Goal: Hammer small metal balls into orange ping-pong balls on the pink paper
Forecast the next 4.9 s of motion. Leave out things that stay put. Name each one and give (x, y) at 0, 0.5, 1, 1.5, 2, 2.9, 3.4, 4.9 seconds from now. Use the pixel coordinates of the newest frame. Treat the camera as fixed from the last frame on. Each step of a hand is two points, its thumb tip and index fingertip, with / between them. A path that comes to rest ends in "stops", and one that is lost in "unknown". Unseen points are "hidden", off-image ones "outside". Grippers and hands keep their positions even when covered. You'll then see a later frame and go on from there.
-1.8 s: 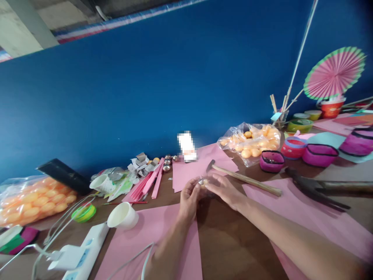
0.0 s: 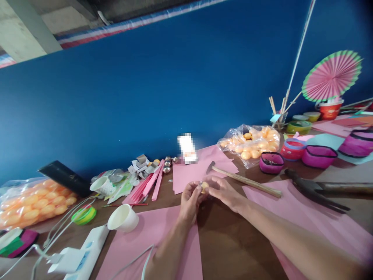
orange ping-pong ball with metal cap: (204, 187) (203, 184) (192, 180) (187, 183) stops
small hammer with light wooden handle: (244, 180) (244, 180) (244, 179) (235, 178) (225, 186) (226, 184) (224, 187) (225, 187)
left hand: (200, 186)/(200, 185) (203, 187)/(201, 181) (188, 182)/(188, 176) (183, 181)/(187, 180) stops
right hand: (205, 189)/(203, 181) (209, 184)/(205, 180) (228, 176)/(229, 172) (223, 173)/(220, 172) (216, 185)/(205, 178) (215, 181)/(209, 175) stops

